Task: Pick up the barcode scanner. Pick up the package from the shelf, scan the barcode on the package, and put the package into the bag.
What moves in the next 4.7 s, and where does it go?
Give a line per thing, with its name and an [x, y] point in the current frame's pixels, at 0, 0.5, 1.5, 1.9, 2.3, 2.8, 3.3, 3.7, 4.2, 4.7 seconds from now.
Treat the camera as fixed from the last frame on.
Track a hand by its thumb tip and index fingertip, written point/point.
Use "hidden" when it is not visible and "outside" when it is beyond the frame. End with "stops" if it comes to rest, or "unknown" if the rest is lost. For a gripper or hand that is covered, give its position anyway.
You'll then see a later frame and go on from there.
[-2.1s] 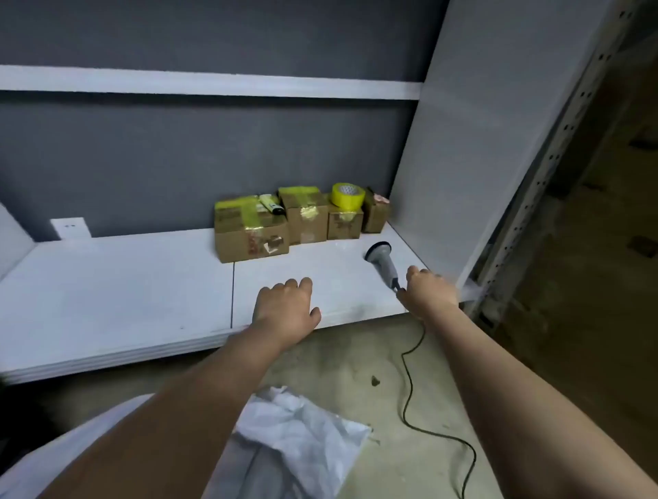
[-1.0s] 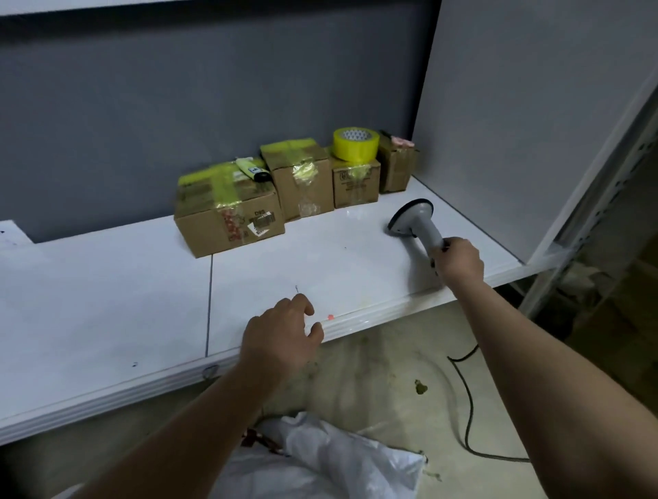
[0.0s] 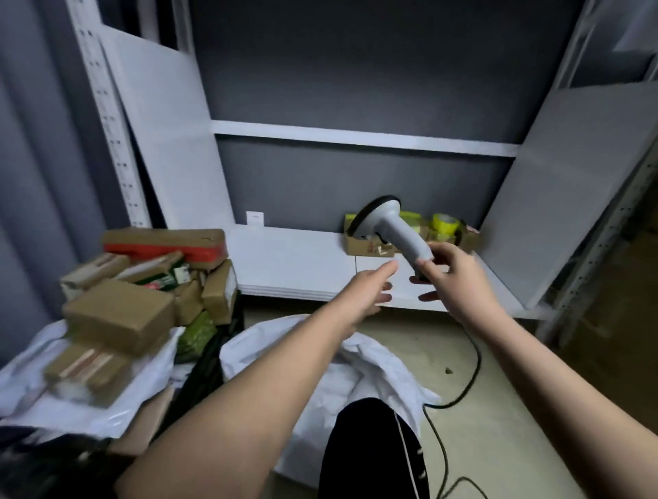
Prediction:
grey and black corded barcode scanner: [393, 228] [280, 261] [213, 299] [224, 284] [271, 272] [284, 289] [293, 290] [268, 307] [271, 307] [247, 319]
small cardboard box marked 4-3: [120, 314] [120, 314] [123, 306] [129, 306] [186, 314] [213, 300] [242, 332] [236, 373] [198, 319] [182, 316]
left hand: [397, 264]/[397, 274] [299, 277]/[316, 293] [160, 328]/[96, 280] [151, 320]/[104, 291] [140, 294]/[175, 313] [156, 298]/[214, 312] [166, 300]/[162, 293] [213, 374]/[215, 350] [204, 339]/[197, 338] [199, 334]/[187, 338]
right hand: [420, 259]/[416, 247] [283, 297]/[289, 281] [196, 326]/[197, 308] [212, 306]/[210, 289] [246, 288]/[255, 286] [253, 304]/[267, 294] [269, 309]/[281, 299] [246, 336]/[254, 314] [250, 322]/[255, 318] [233, 337]/[239, 337]

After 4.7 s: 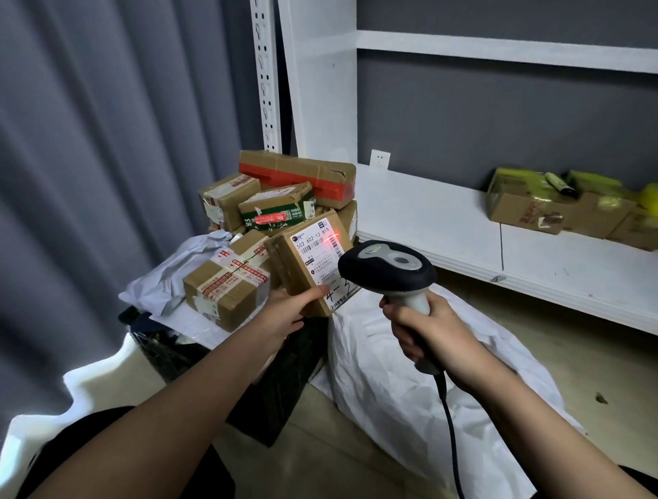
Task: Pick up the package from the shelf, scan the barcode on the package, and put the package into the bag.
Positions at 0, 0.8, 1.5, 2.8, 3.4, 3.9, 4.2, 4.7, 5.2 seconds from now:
grey and black corded barcode scanner: [397, 286] [497, 285] [494, 309] [364, 275] [341, 276] [358, 259] [401, 253] [441, 253] [392, 268]
small cardboard box marked 4-3: [314, 260] [378, 313] [406, 341] [412, 361] stops
pale grey mailer bag labelled 231: [170, 276] [170, 276] [170, 276] [170, 276] [186, 257] [208, 191] [330, 243] [371, 255] [302, 242]
left hand: [329, 286]/[313, 284] [367, 311]/[359, 328] [409, 327]/[406, 351] [250, 288]/[224, 256] [158, 269]/[154, 271] [185, 232]/[194, 227] unknown
right hand: [382, 309]/[384, 307] [475, 290]/[483, 291] [477, 306]/[482, 309] [348, 283]/[356, 285] [326, 283]/[333, 285] [332, 271]/[338, 276] [361, 255]/[374, 253] [411, 258]/[424, 250] [373, 287]/[374, 293]

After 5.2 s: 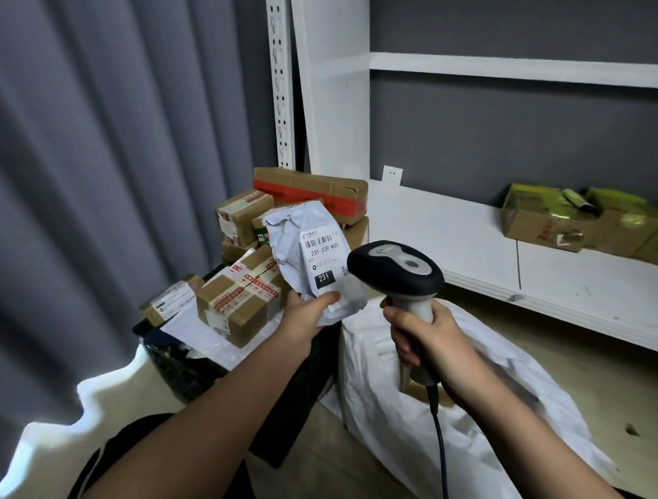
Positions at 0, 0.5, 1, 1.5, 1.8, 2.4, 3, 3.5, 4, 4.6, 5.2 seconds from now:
grey and black corded barcode scanner: [404, 288] [399, 289] [412, 290] [529, 307] [542, 320] [493, 319] [457, 294] [367, 295] [414, 279] [502, 288] [502, 277]
pale grey mailer bag labelled 231: [314, 259] [309, 260] [318, 262] [412, 317] [467, 336] [431, 327] [417, 351] stops
cardboard box with red-and-white printed tape: [243, 295] [243, 295] [243, 295] [243, 295] [243, 295] [243, 295] [243, 295] [260, 287] [297, 253] [384, 299] [376, 309]
left hand: [341, 294]/[320, 283] [336, 291]/[316, 283] [340, 293]/[321, 286] [385, 344]/[364, 316] [411, 344]/[422, 325] [406, 356]/[398, 334] [378, 320]/[376, 315] [255, 332]/[220, 275] [273, 261]/[246, 256] [311, 272]/[343, 316] [349, 328]/[347, 317]
right hand: [384, 307]/[385, 313] [379, 311]/[383, 314] [390, 307]/[398, 312] [507, 308]/[513, 310] [519, 317]/[526, 324] [477, 316]/[481, 321] [437, 297]/[443, 300] [350, 303]/[361, 303] [382, 292]/[397, 291] [468, 288]/[460, 287] [468, 279]/[475, 284]

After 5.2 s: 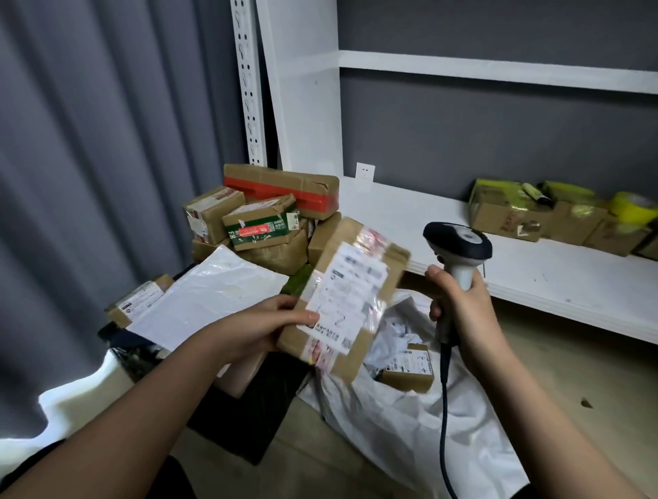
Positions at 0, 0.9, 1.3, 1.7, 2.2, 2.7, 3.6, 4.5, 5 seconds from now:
grey and black corded barcode scanner: [458, 262] [373, 278] [379, 277] [381, 275] [519, 309] [550, 312] [509, 295] [360, 304] [374, 290]
cardboard box with red-and-white printed tape: [344, 298] [296, 245] [299, 245] [301, 247] [398, 348] [466, 381] [459, 379] stops
large white bubble mailer: [206, 298] [206, 298] [206, 298] [206, 298] [206, 298] [206, 298] [206, 298] [231, 303] [252, 232]
left hand: [318, 317]/[316, 308] [317, 284]/[307, 273] [319, 285]/[309, 274] [318, 285]/[305, 278] [393, 342]/[369, 336] [462, 375]/[444, 374] [414, 361]/[408, 363] [221, 374]/[224, 306] [168, 252]/[186, 242]
right hand: [427, 266]/[435, 270] [358, 301]/[362, 307] [364, 299]/[367, 307] [357, 292]/[377, 302] [501, 307]/[508, 309] [532, 308]/[537, 315] [489, 294]/[496, 298] [346, 317]/[355, 314] [348, 302]/[354, 303]

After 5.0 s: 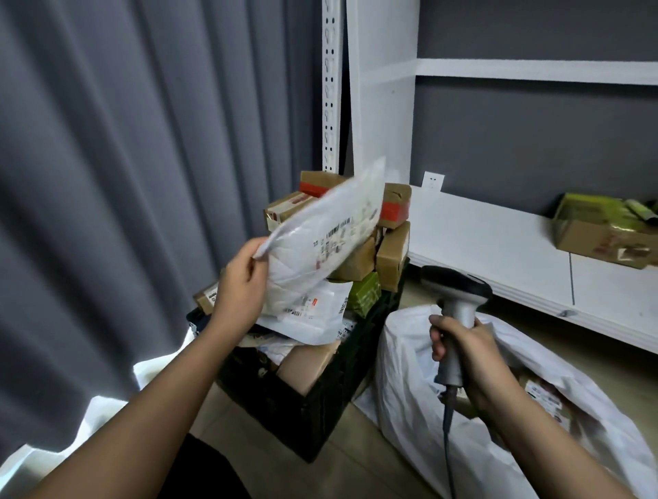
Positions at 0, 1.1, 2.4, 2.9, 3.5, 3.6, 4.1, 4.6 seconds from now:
grey and black corded barcode scanner: [458, 306] [512, 284] [468, 298] [594, 326] [612, 343] [609, 339] [613, 341] [526, 304]
large white bubble mailer: [322, 237] [365, 261] [359, 272] [419, 320] [492, 354] [503, 356] [496, 399] [498, 394]
left hand: [264, 251]/[281, 243] [327, 259]/[322, 273] [328, 264]/[329, 258] [391, 300]/[386, 297] [447, 368]/[469, 346] [458, 363]/[480, 342] [497, 453]/[474, 425] [424, 339]/[420, 329]
right hand: [428, 316]/[434, 317] [481, 298]/[492, 302] [453, 317]/[454, 327] [567, 328]/[573, 328] [588, 336]/[594, 343] [587, 333]/[591, 341] [591, 335]/[597, 344] [505, 304]/[511, 310]

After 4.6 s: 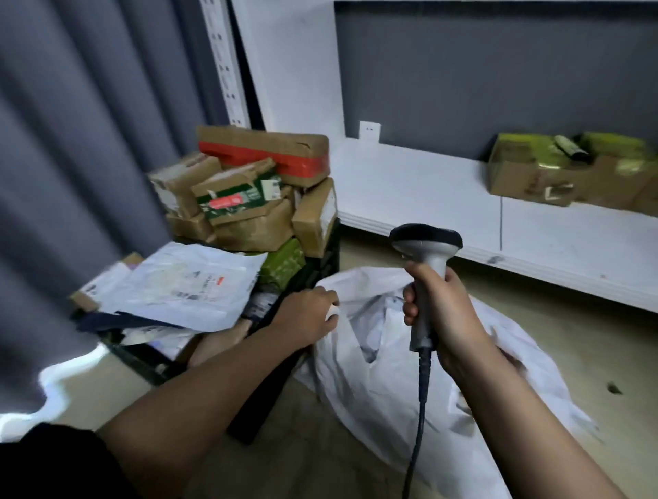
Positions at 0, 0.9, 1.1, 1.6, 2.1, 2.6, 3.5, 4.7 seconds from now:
grey and black corded barcode scanner: [427, 262] [287, 282] [290, 283] [292, 280] [314, 264] [317, 260] [298, 266] [285, 270]
small glossy white mailer with red logo: [185, 283] [185, 283] [207, 280] [209, 283] [210, 213] [213, 240] [196, 294] [229, 196]
flat white plastic envelope: [200, 306] [200, 306] [223, 299] [217, 303] [182, 242] [202, 266] [158, 317] [158, 317]
left hand: [339, 309]/[338, 298] [149, 291]/[104, 292] [154, 293]/[99, 300] [143, 305]/[145, 298] [111, 254]/[111, 236] [131, 281]/[131, 267] [160, 291]/[130, 285] [172, 227]/[162, 223]
right hand: [405, 264]/[412, 270] [270, 290]/[280, 291] [272, 290]/[283, 291] [273, 290]/[283, 288] [293, 280]/[302, 283] [297, 275]/[307, 277] [279, 276]/[285, 278] [267, 298]/[279, 306]

